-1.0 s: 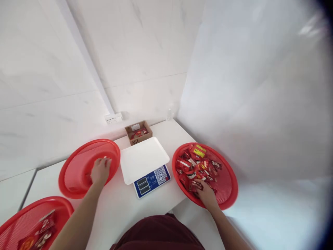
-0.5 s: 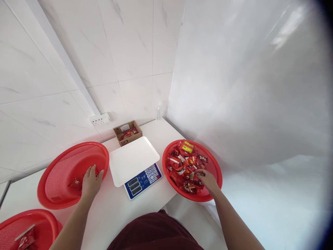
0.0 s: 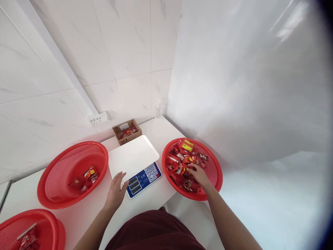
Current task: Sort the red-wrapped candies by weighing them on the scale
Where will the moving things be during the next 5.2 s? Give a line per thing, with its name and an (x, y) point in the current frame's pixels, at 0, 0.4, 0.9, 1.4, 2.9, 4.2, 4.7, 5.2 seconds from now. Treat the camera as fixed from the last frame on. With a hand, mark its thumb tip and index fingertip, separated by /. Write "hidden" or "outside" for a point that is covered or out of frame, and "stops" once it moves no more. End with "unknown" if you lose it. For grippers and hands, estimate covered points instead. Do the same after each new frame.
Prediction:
dark red candy packet: hidden hidden (151, 184) (142, 179) (122, 162) stops
dark red candy packet: hidden hidden (156, 184) (145, 187) (131, 162) stops
bunch of red and white candy packets: hidden hidden hidden hidden hidden (127, 196) (132, 197) (134, 197)
left hand: (127, 181)/(126, 174) (129, 180)/(129, 174) (153, 175)/(155, 176) (151, 183)/(147, 177) (133, 188)/(132, 186) (128, 190)/(128, 191) (134, 190)/(134, 191) (136, 190)/(136, 191)
right hand: (186, 168)/(187, 165) (196, 162)/(196, 163) (150, 173)/(150, 173) (143, 171)/(143, 174) unknown

